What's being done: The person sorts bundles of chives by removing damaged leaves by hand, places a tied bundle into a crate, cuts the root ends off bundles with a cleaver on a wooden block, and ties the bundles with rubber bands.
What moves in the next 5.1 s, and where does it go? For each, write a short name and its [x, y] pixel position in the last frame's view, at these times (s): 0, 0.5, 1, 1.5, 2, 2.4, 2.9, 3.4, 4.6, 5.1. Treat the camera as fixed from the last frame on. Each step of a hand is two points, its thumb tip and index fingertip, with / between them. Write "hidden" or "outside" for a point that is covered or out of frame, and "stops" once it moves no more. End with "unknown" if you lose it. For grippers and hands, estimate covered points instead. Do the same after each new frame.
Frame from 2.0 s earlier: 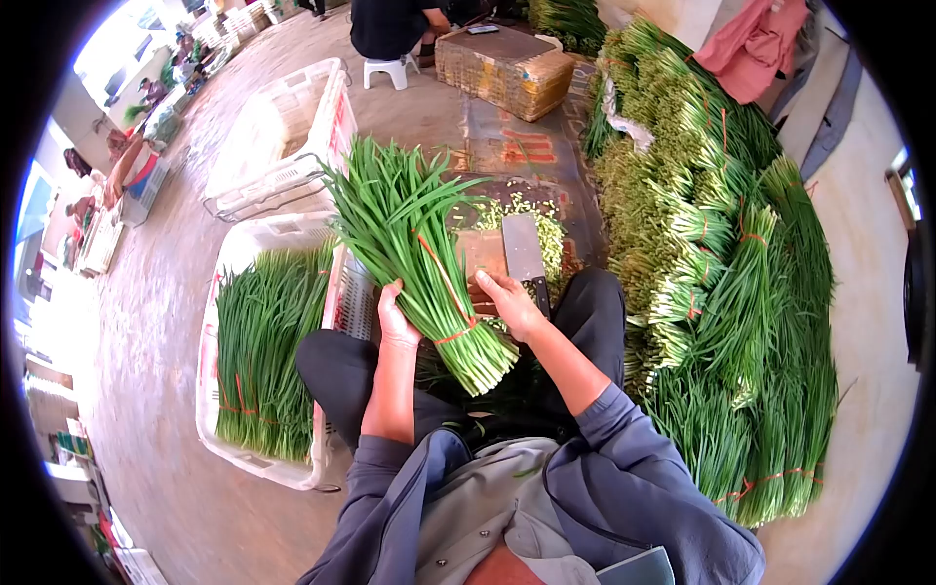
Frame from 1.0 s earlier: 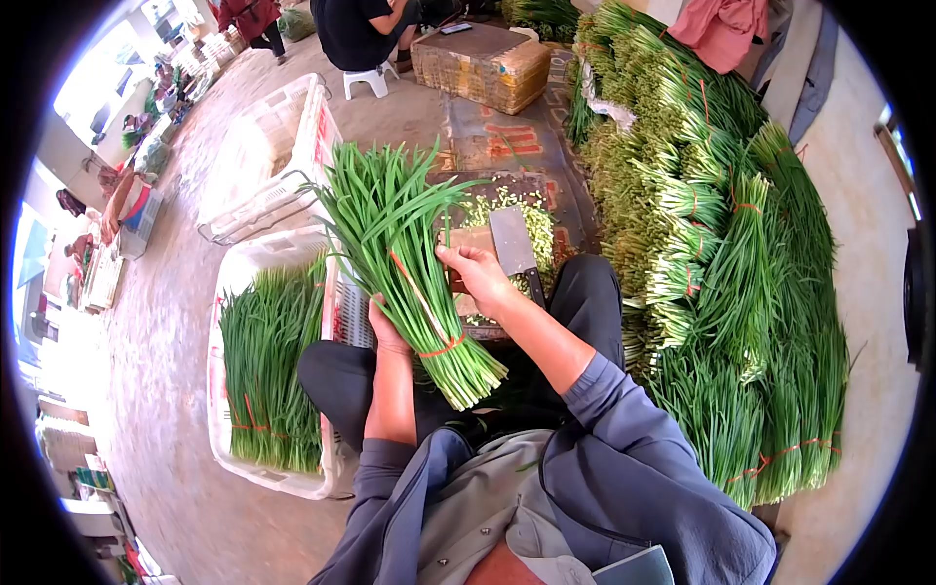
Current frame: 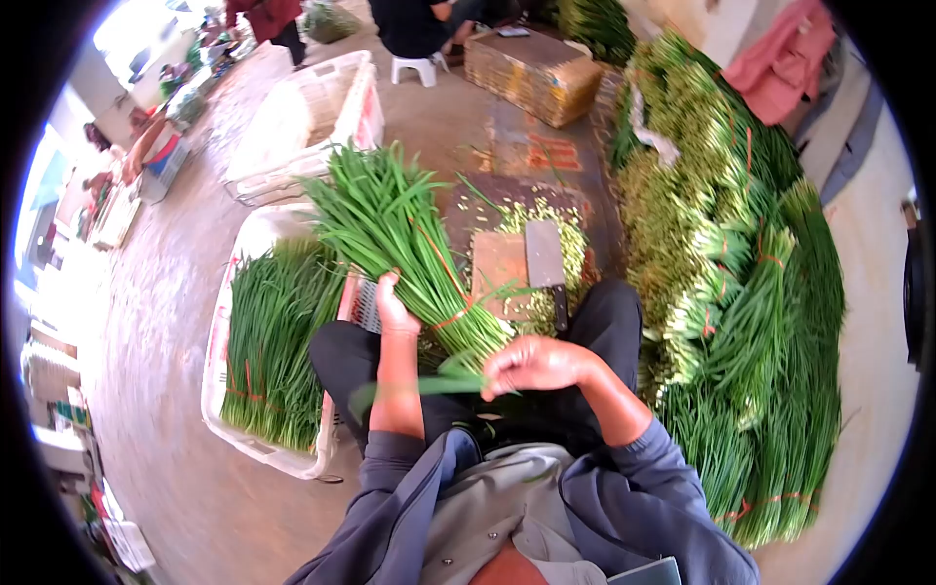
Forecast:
tied bundle of green chives: [404, 257] [432, 257] [454, 259] [466, 264] [476, 266] [478, 265] [498, 267] [503, 277] [486, 270] [485, 266]
left hand: [394, 270]/[409, 251] [424, 288]/[436, 267] [439, 299]/[453, 278] [448, 307]/[458, 282] [456, 312]/[465, 287] [464, 313]/[470, 290] [478, 318]/[479, 288] [483, 321]/[480, 288] [472, 311]/[465, 288] [472, 310]/[466, 286]
right hand: [494, 394]/[489, 394] [476, 218]/[476, 209] [500, 169]/[498, 168] [524, 140]/[520, 145] [534, 128]/[535, 132] [540, 151]/[535, 142] [497, 152]/[494, 142] [474, 164]/[471, 161] [467, 215]/[470, 207] [459, 202]/[457, 194]

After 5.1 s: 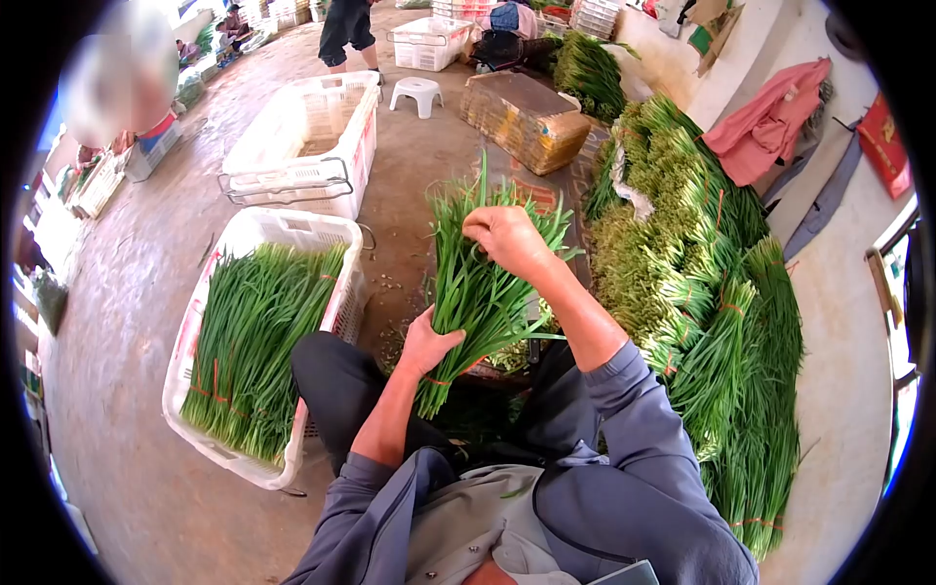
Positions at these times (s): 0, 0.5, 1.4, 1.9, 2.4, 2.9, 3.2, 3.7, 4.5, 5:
tied bundle of green chives: [477, 292] [472, 289] [454, 286] [443, 298] [452, 310] [452, 303] [447, 300] [458, 303] [463, 303] [471, 307]
left hand: [461, 332]/[456, 310] [459, 328]/[447, 303] [447, 321]/[434, 300] [425, 300]/[449, 294] [440, 312]/[442, 304] [428, 312]/[440, 301] [427, 306]/[432, 301] [448, 317]/[450, 313] [455, 319]/[456, 317] [461, 324]/[462, 319]
right hand: [469, 230]/[466, 222] [454, 239]/[459, 234] [507, 248]/[507, 258] [465, 337]/[456, 326] [450, 332]/[477, 303] [475, 314]/[482, 301] [493, 303]/[536, 274] [467, 272]/[469, 262] [481, 262]/[477, 257] [471, 233]/[464, 229]

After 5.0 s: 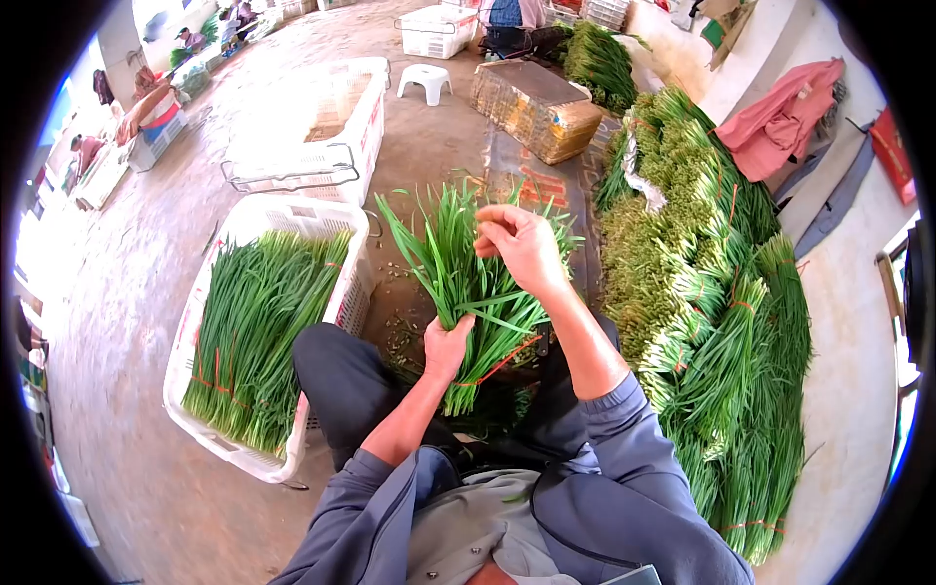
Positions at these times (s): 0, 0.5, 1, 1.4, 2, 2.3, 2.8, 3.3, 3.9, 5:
tied bundle of green chives: [480, 297] [482, 300] [482, 300] [485, 302] [465, 294] [452, 289] [459, 297] [456, 293] [457, 308] [408, 288]
left hand: [469, 315]/[470, 309] [473, 319]/[473, 314] [473, 319]/[473, 315] [475, 321]/[474, 319] [455, 307]/[460, 306] [442, 299]/[446, 295] [449, 305]/[451, 300] [417, 286]/[447, 276] [444, 301]/[449, 297] [401, 289]/[386, 279]
right hand: [482, 220]/[474, 215] [469, 232]/[454, 210] [465, 216]/[470, 212] [480, 179]/[476, 178] [485, 337]/[458, 317] [458, 318]/[461, 315] [418, 247]/[411, 254] [480, 330]/[477, 318] [458, 347]/[477, 310] [454, 338]/[463, 327]

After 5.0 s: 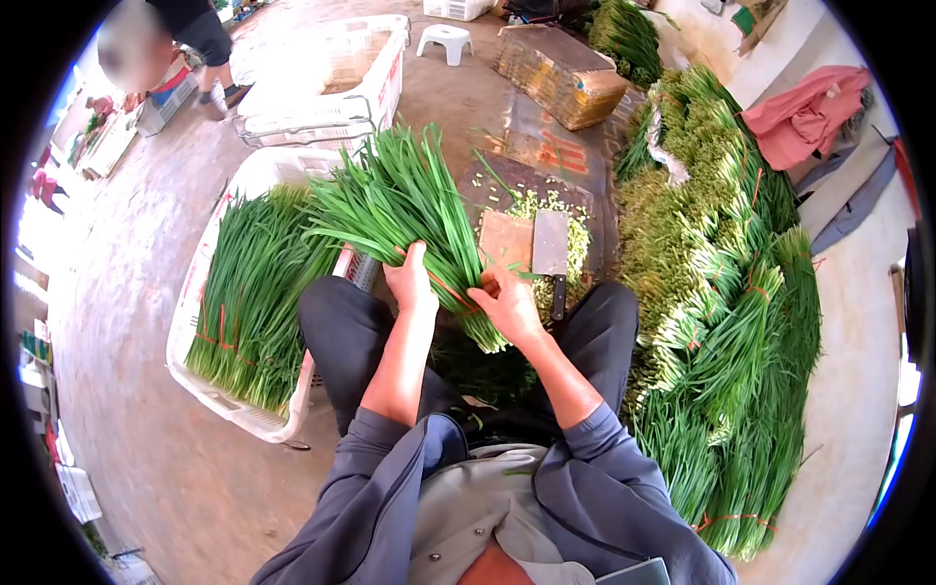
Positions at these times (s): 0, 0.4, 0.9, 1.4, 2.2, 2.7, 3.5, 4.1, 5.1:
tied bundle of green chives: [426, 240] [421, 240] [408, 242] [388, 234] [399, 231] [464, 254] [442, 256] [440, 246] [464, 245]
left hand: [418, 241]/[402, 230] [420, 242]/[400, 233] [399, 238]/[392, 228] [385, 236]/[380, 226] [390, 233]/[401, 219] [428, 245]/[450, 232] [431, 246]/[444, 236] [444, 249]/[430, 228] [478, 274]/[454, 250]
right hand: [471, 294]/[481, 283] [462, 278]/[476, 265] [528, 264]/[530, 262] [492, 324]/[500, 318] [547, 274]/[531, 266] [466, 298]/[484, 254] [520, 280]/[518, 282] [476, 265]/[476, 254] [494, 171]/[488, 174]

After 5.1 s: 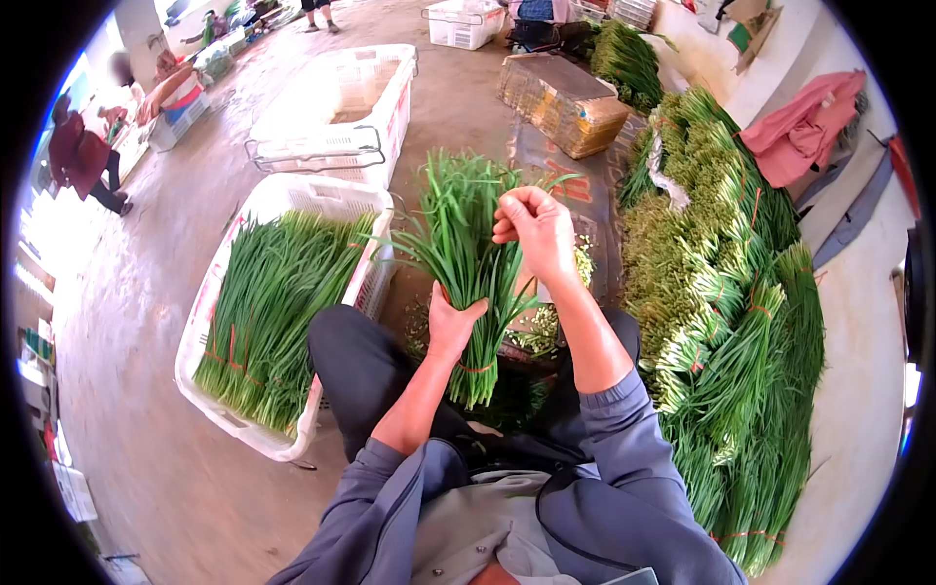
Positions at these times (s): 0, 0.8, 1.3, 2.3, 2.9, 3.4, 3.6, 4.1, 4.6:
tied bundle of green chives: [471, 275] [460, 279] [476, 280] [463, 278] [463, 277] [434, 272] [444, 270] [422, 280] [470, 276]
left hand: [484, 302]/[461, 280] [451, 275]/[449, 264] [446, 285]/[449, 269] [451, 284]/[454, 271] [447, 277]/[454, 269] [411, 269]/[423, 258] [421, 271]/[432, 262] [398, 274]/[410, 263] [421, 269]/[449, 259]
right hand: [499, 204]/[493, 207] [514, 359]/[515, 330] [502, 271]/[502, 269] [485, 288]/[483, 267] [493, 295]/[492, 297] [549, 302]/[548, 296] [486, 312]/[492, 302] [573, 284]/[570, 282] [488, 291]/[496, 277]

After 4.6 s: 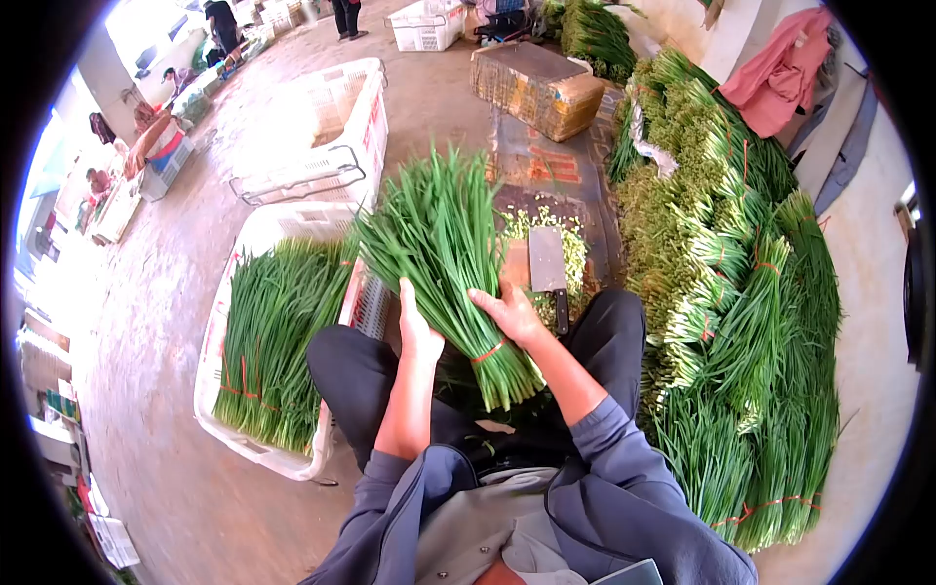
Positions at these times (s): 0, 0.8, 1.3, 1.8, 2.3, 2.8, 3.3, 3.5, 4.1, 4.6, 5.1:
tied bundle of green chives: [452, 278] [466, 275] [481, 274] [484, 277] [485, 280] [485, 269] [483, 265] [478, 269] [462, 291] [321, 256] [273, 329]
left hand: [403, 279]/[430, 264] [457, 300]/[452, 285] [478, 310]/[471, 290] [484, 313]/[475, 297] [479, 316]/[473, 302] [474, 315]/[469, 295] [473, 313]/[470, 293] [460, 308]/[456, 286] [426, 287]/[441, 278] [291, 335]/[231, 289] [264, 325]/[248, 298]
right hand: [470, 291]/[480, 275] [482, 312]/[499, 292] [530, 189]/[530, 191] [529, 186]/[520, 189] [577, 132]/[565, 141] [545, 197]/[540, 194] [539, 193]/[532, 202] [617, 194]/[612, 185] [501, 306]/[485, 320] [345, 204]/[331, 259] [437, 282]/[415, 324]

